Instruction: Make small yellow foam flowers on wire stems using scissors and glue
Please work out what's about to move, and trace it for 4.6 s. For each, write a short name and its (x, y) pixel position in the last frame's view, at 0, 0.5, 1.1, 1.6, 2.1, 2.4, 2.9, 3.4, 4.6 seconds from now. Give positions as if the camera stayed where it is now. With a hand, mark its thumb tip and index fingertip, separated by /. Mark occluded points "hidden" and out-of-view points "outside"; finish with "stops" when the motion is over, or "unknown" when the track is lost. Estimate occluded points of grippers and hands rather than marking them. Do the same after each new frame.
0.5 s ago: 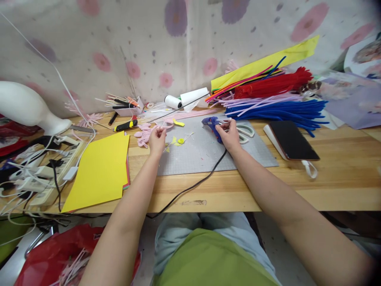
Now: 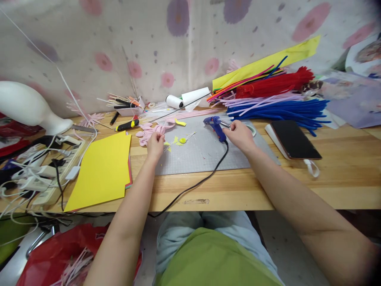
white thread spool with black base: (174, 102) (174, 102) (174, 102) (174, 102) (174, 102) (172, 101) (173, 98) (160, 91) (177, 137)
left hand: (163, 136)/(163, 139) (164, 143)/(160, 142) (169, 142)/(170, 138) (166, 128)/(165, 124) (168, 121)/(167, 119) (161, 125)/(160, 121) (157, 130)/(156, 127) (160, 99)/(160, 104) (118, 102)/(125, 111)
right hand: (224, 130)/(229, 131) (201, 138)/(207, 146) (198, 138)/(196, 140) (198, 133)/(199, 140) (180, 122)/(181, 127) (175, 106)/(178, 100) (173, 102)/(178, 98) (165, 93)/(167, 98) (183, 128)/(179, 128)

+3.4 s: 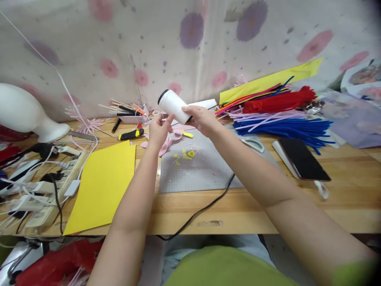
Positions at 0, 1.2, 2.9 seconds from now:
white thread spool with black base: (175, 106) (190, 152) (211, 130)
left hand: (174, 114)/(172, 117) (131, 117)/(139, 127) unknown
right hand: (180, 108)/(180, 113) (196, 144)/(191, 142) (215, 108)/(204, 115)

